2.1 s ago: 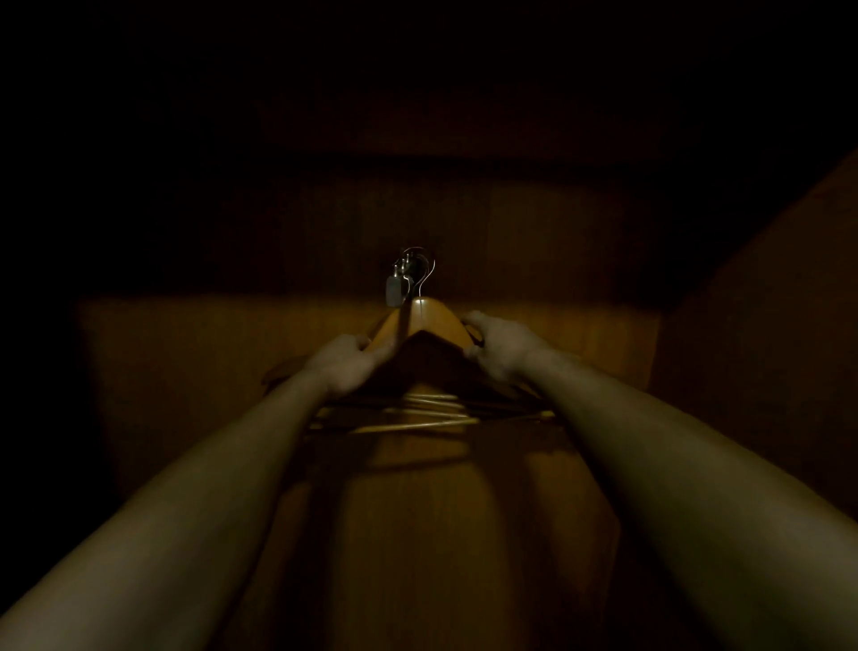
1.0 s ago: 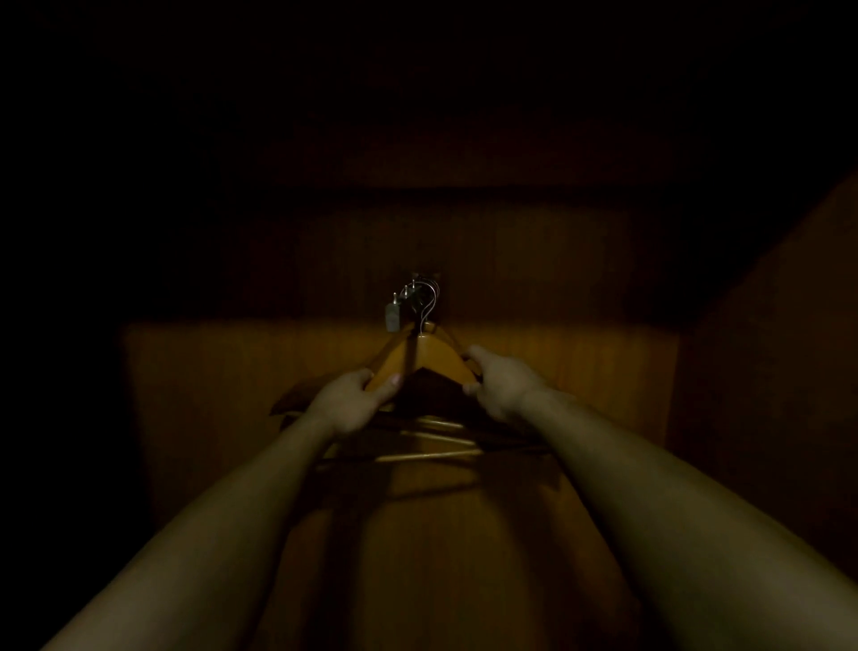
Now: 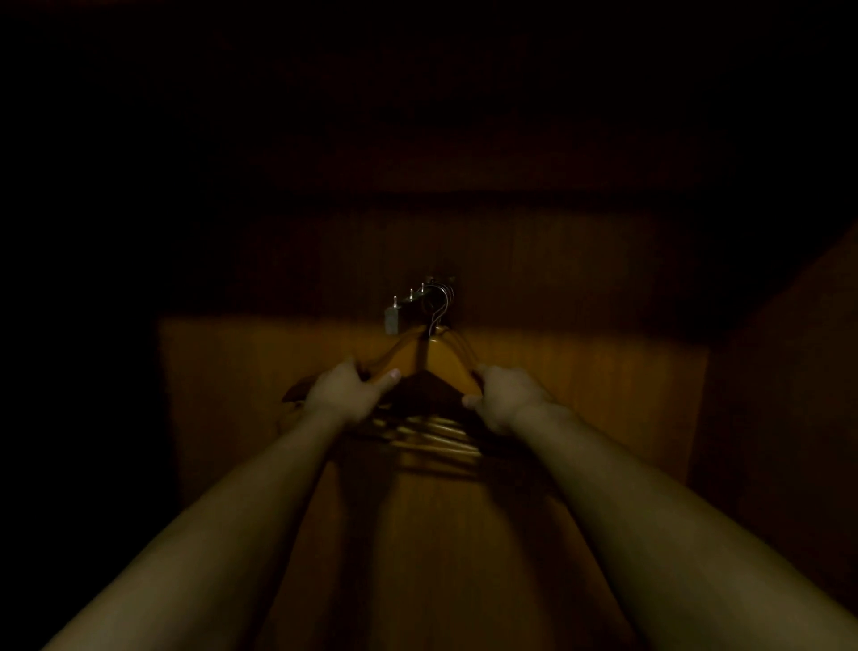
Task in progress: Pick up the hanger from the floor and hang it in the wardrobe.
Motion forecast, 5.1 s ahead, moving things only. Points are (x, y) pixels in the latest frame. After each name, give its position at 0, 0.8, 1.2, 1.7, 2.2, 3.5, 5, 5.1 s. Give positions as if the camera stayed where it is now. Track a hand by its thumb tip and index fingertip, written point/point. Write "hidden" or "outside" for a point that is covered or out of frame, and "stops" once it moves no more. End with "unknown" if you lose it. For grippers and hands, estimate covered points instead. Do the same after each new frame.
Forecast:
wooden hanger: (432, 360) (350, 412) hidden hidden hidden hidden hidden hidden
left hand: (398, 368)/(363, 372) outside unknown
right hand: (466, 394)/(474, 367) outside/(40, 439) unknown

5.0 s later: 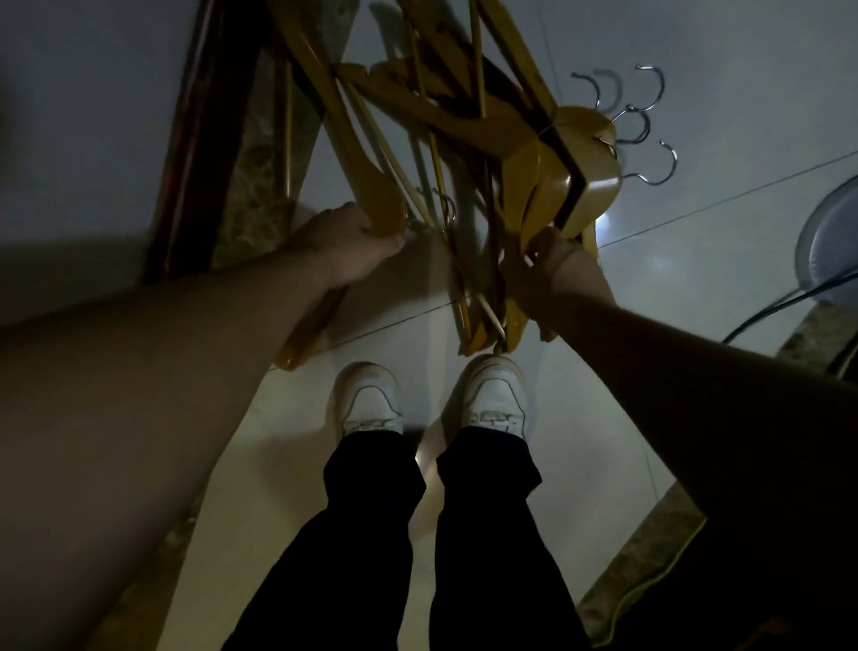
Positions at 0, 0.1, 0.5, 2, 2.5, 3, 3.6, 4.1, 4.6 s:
wide-shouldered wooden hanger: (379, 212) (377, 210) (381, 210) (349, 124) hidden hidden hidden hidden hidden
left hand: (407, 232)/(374, 223) (405, 226)/(369, 213) (417, 235)/(374, 208) (429, 172)/(351, 172) unknown
right hand: (510, 254)/(522, 265) (519, 236)/(534, 241) (504, 211)/(510, 213) (639, 307)/(617, 323) unknown

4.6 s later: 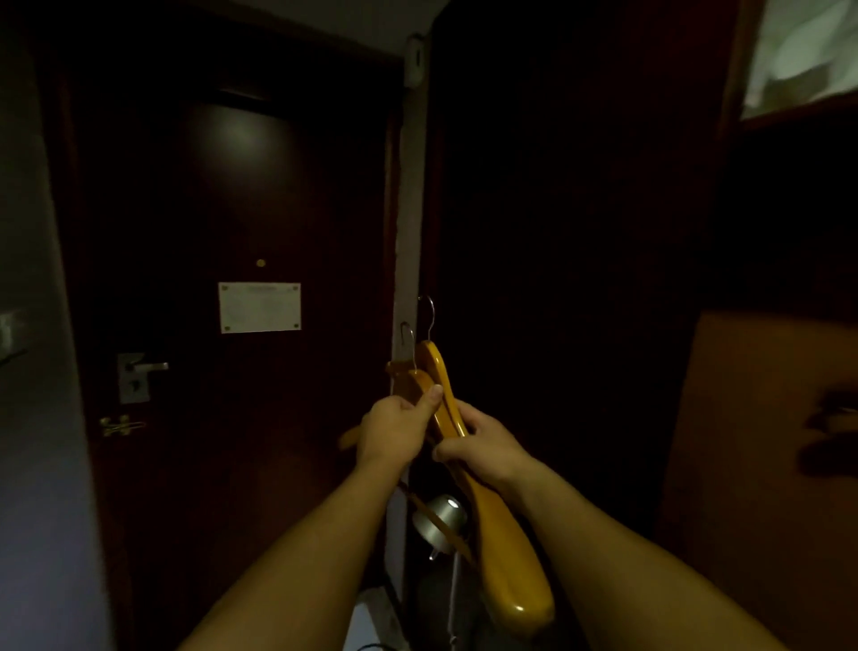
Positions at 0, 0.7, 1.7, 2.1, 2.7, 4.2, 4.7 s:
wide-shouldered wooden hanger: (421, 397) (691, 398) outside outside outside outside outside
slim wooden hanger: (432, 364) (701, 350) outside outside outside outside outside
left hand: (436, 385)/(426, 419) (641, 435)/(601, 332) outside outside outside outside outside
right hand: (433, 454)/(427, 405) (785, 494)/(716, 412) outside outside outside outside outside

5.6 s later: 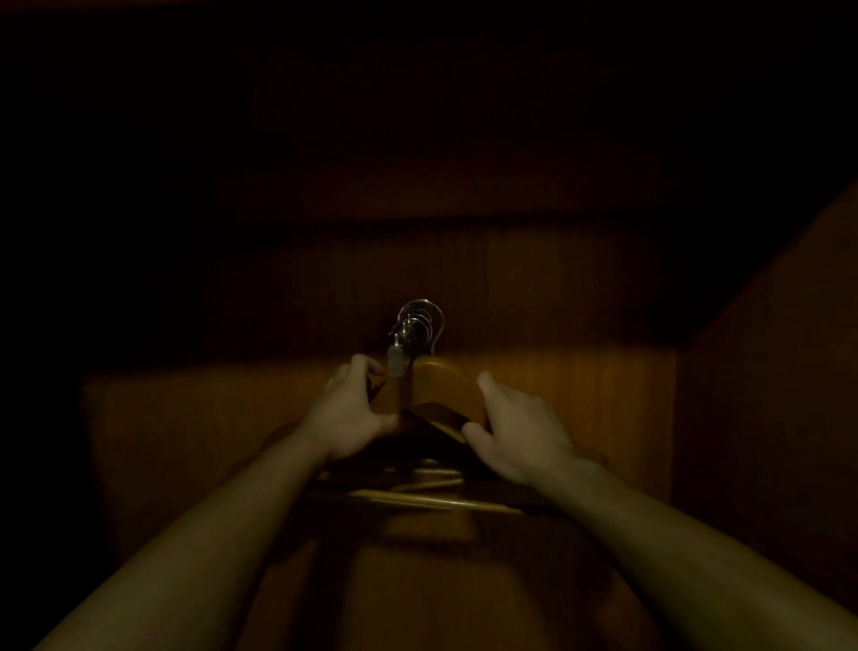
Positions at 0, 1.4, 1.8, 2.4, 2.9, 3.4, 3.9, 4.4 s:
wide-shouldered wooden hanger: (432, 384) (471, 393) (464, 393) (460, 387) (442, 377) (420, 399) (429, 391) (424, 400)
slim wooden hanger: (405, 385) (423, 383) (424, 380) (423, 377) (407, 383) hidden hidden hidden
left hand: (412, 413)/(385, 366) (399, 382)/(406, 371) (401, 385)/(407, 375) (403, 387)/(407, 376) (385, 383)/(387, 379) (381, 431)/(366, 423) (384, 414)/(371, 411) (377, 430)/(361, 429)
right hand: (458, 417)/(468, 394) (500, 424)/(508, 409) (498, 424)/(504, 407) (496, 417)/(500, 402) (476, 411)/(484, 399) (452, 426)/(464, 406) (455, 422)/(468, 402) (454, 435)/(476, 406)

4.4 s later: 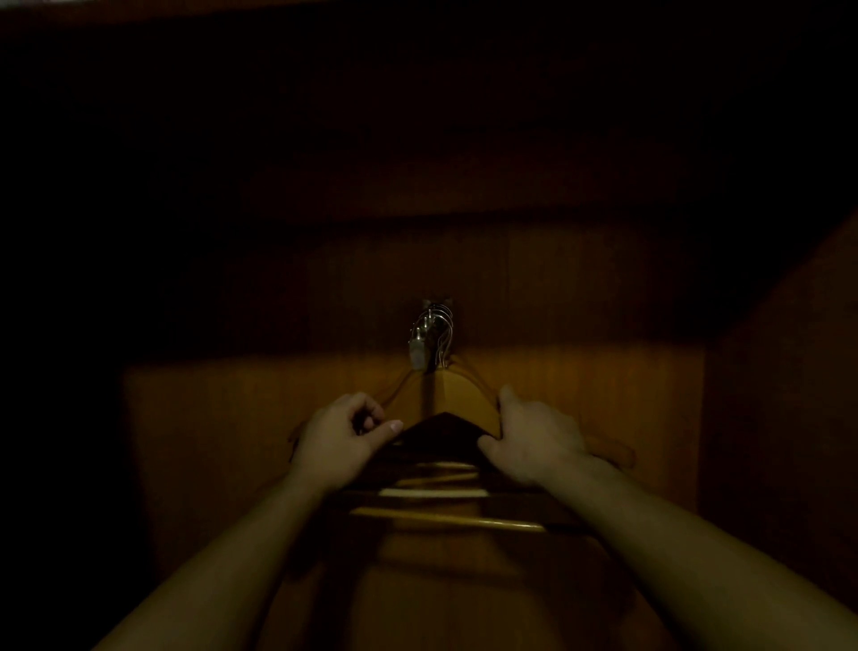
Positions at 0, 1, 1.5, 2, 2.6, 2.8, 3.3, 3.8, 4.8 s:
wide-shouldered wooden hanger: (444, 396) (447, 387) (420, 386) (420, 386) (420, 386) (420, 386) hidden hidden hidden
left hand: (398, 424)/(383, 421) (363, 476)/(352, 432) (363, 542)/(336, 474) outside/(98, 545) unknown
right hand: (474, 430)/(496, 402) (476, 453)/(491, 415) (479, 543)/(477, 477) outside/(269, 579) unknown

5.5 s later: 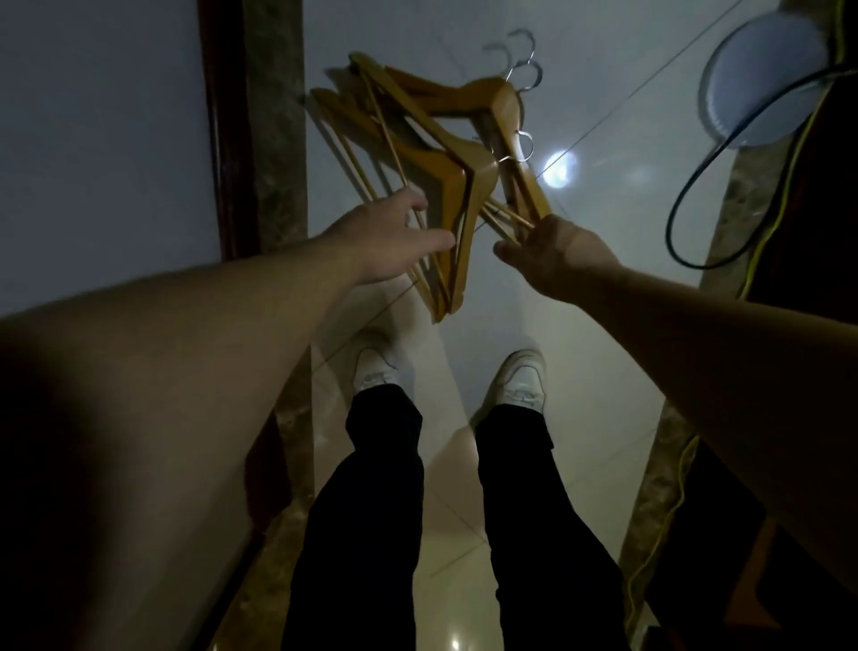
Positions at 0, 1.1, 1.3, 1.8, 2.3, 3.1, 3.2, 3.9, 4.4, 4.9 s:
pair of wooden hangers: (466, 170) (436, 156) (434, 141) (450, 8) hidden hidden hidden hidden hidden hidden
left hand: (457, 231)/(430, 197) (453, 202)/(429, 191) (454, 191)/(430, 183) (503, 99)/(452, 97) unknown
right hand: (495, 236)/(527, 236) (432, 243)/(436, 213) (435, 238)/(439, 198) (418, 186)/(438, 146) unknown

